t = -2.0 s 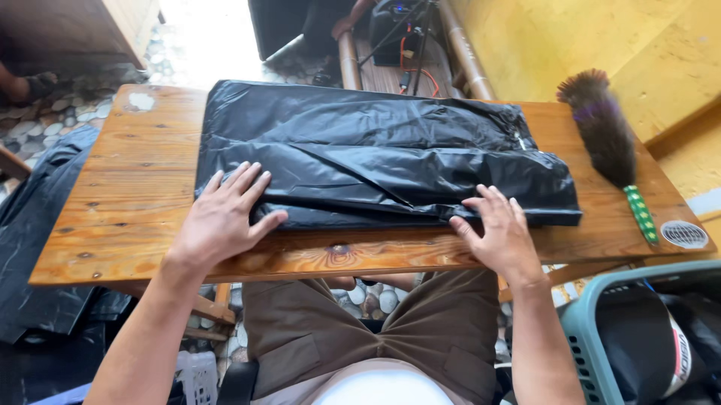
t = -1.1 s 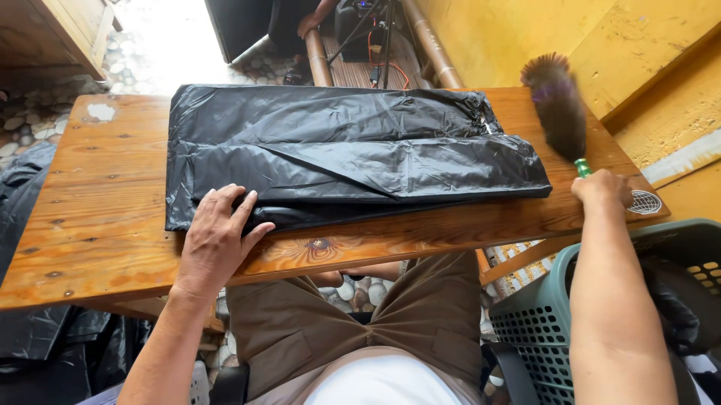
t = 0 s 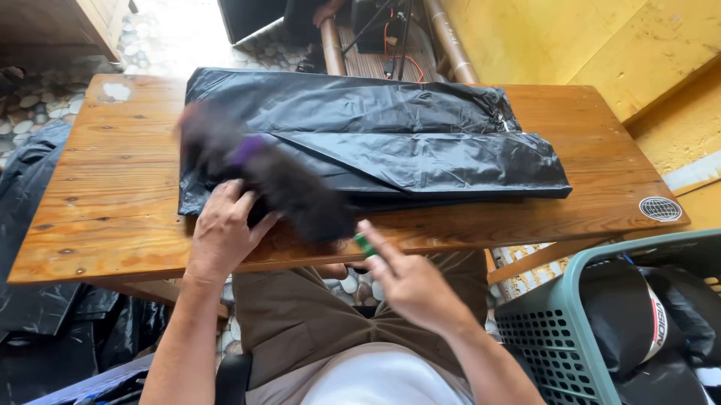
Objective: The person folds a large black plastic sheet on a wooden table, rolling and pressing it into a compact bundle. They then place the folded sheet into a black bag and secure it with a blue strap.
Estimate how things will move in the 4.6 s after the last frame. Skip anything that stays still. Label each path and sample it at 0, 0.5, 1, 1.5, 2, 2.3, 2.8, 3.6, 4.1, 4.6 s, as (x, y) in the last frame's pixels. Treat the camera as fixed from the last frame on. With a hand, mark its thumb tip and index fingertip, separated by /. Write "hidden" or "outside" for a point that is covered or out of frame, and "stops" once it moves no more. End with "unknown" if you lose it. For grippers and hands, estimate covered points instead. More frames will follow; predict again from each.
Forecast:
black plastic sheet: (366, 141) (382, 145) (369, 148) (369, 148) (368, 147) (376, 146) (366, 150) (363, 159) (365, 158) (366, 148)
feather duster with green handle: (295, 191) (370, 181) (603, 119) (583, 126) (563, 82) stops
left hand: (275, 212)/(258, 194) (280, 213)/(264, 189) (282, 213)/(265, 186) (262, 208)/(256, 152) (229, 159)/(240, 140) (224, 94)/(212, 64) (292, 129)/(276, 103) (340, 116)/(329, 96) (258, 109)/(247, 91) (262, 111)/(251, 91)
right hand: (370, 264)/(355, 221) (413, 257)/(404, 215) (581, 156)/(603, 141) (602, 181)/(621, 178) (518, 204)/(517, 139) (535, 108)/(560, 64) (430, 127)/(431, 107) (433, 100)/(442, 86) (443, 101)/(454, 90) (416, 108)/(425, 77)

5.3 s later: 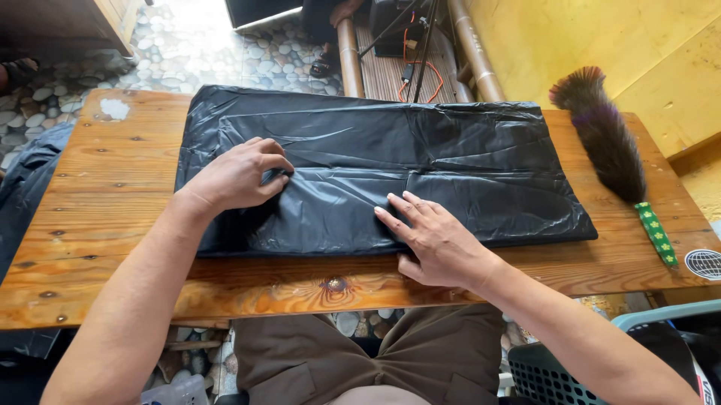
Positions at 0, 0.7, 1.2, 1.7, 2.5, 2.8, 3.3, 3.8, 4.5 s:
black plastic sheet: (377, 174) (373, 186) (369, 171) (375, 159) (367, 168) (368, 172) (363, 169) (364, 165) (371, 168)
left hand: (287, 183)/(285, 174) (191, 153)/(245, 185) (215, 174)/(204, 165) (223, 149)/(185, 141) (329, 149)/(315, 128) (278, 157)/(258, 125) (256, 149)/(235, 127) stops
right hand: (404, 259)/(375, 211) (418, 213)/(410, 212) (395, 157)/(399, 142) (505, 126)/(525, 112) (421, 155)/(429, 135) (483, 148)/(497, 130) (480, 145)/(493, 134) (485, 146)/(493, 133) (317, 164)/(326, 136)

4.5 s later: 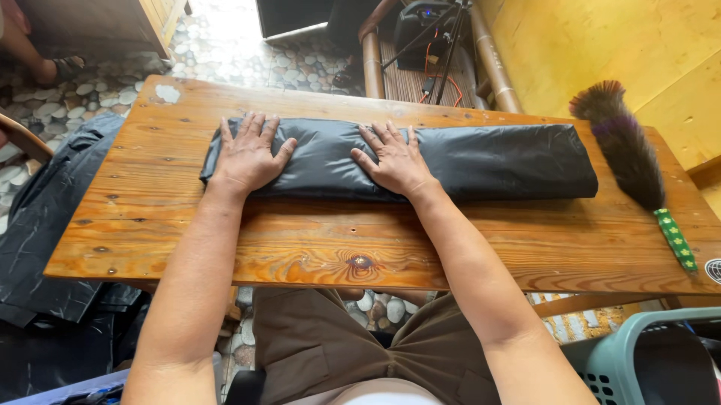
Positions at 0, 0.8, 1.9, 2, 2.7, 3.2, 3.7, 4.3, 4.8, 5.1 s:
black plastic sheet: (400, 161) (391, 163) (402, 160) (401, 161) (396, 161) (400, 159) (427, 182) (438, 187) stops
left hand: (295, 140)/(277, 121) (366, 158)/(352, 133) (298, 152)/(274, 125) (294, 152)/(271, 127) (289, 153)/(269, 126) (292, 151)/(272, 128) (313, 164)/(295, 138) (298, 164)/(300, 141) (299, 166)/(298, 142) (292, 162)/(283, 139)
right hand: (351, 153)/(359, 129) (394, 147)/(395, 130) (479, 150)/(489, 137) (480, 149)/(488, 137) (516, 148)/(528, 139) (448, 137)/(454, 115) (438, 158)/(445, 148) (306, 175)/(306, 153) stops

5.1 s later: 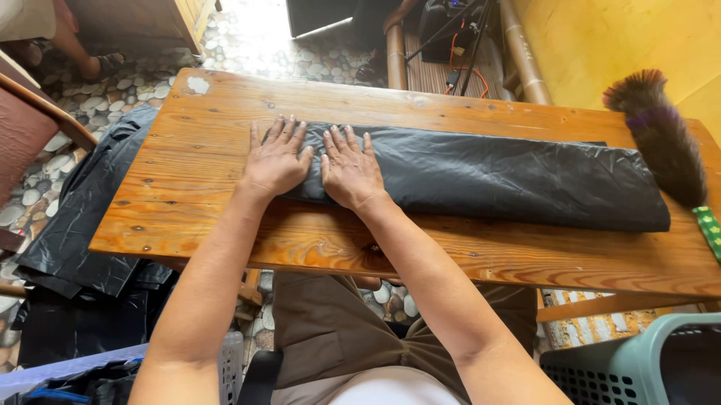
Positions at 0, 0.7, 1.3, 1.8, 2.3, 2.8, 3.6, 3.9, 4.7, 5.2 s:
black plastic sheet: (462, 174) (460, 172) (459, 173) (458, 171) (461, 171) (462, 171) (462, 172) (464, 171) (474, 173) (481, 176)
left hand: (313, 148)/(305, 125) (311, 149)/(303, 126) (311, 149)/(303, 127) (311, 148)/(303, 125) (293, 147)/(255, 134) (278, 146)/(242, 150) (307, 152)/(292, 156) (322, 155)/(286, 143) (330, 164)/(325, 137) (299, 88)/(327, 99)

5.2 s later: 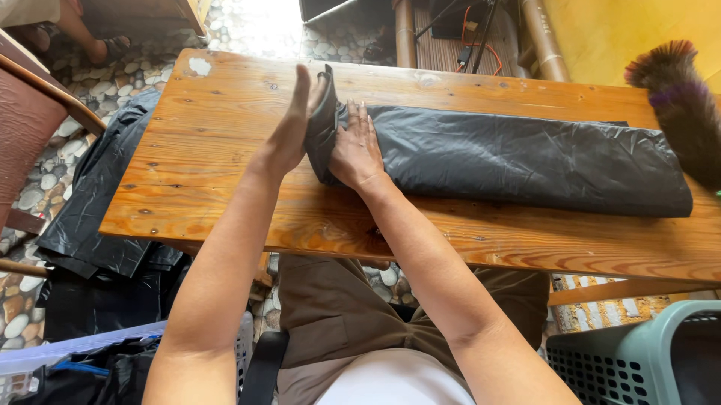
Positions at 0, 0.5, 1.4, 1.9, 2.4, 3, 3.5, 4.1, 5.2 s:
left hand: (299, 67)/(330, 79) (388, 111)/(347, 83) (399, 140)/(367, 100) (334, 110)/(364, 106) (375, 122)/(362, 102) (371, 123)/(363, 95) (352, 118)/(332, 119) (374, 138)/(341, 116) (356, 143)/(329, 123)
right hand: (332, 143)/(330, 120) (364, 102)/(368, 88) (362, 78)/(362, 61) (377, 84)/(367, 81) (385, 96)/(394, 82) (352, 97)/(360, 91) (357, 100)/(363, 91) (391, 88)/(364, 84) (372, 124)/(367, 102)

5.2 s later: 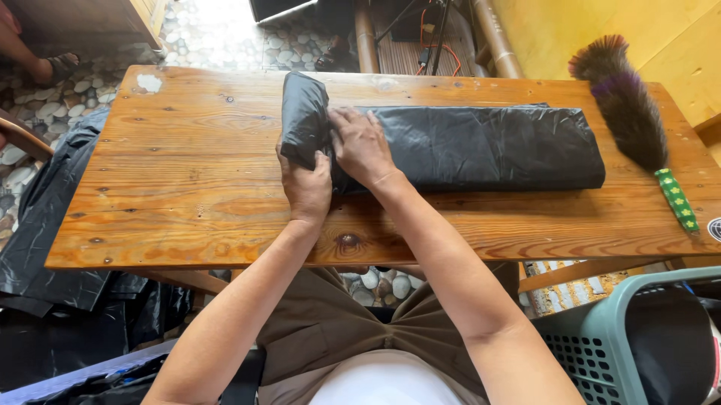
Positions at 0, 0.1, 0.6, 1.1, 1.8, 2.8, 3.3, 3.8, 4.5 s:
left hand: (317, 152)/(288, 135) (322, 152)/(288, 132) (333, 159)/(301, 122) (344, 171)/(320, 122) (348, 176)/(357, 131) (383, 115)/(374, 101) (385, 129)/(380, 109) (383, 123)/(368, 101) (379, 121)/(372, 107)
right hand: (332, 132)/(325, 111) (331, 143)/(325, 115) (354, 129)/(343, 110) (347, 133)/(341, 122) (371, 117)/(370, 96) (391, 132)/(389, 106) (376, 167)/(382, 142) (381, 166)/(384, 143) (370, 172)/(376, 145)

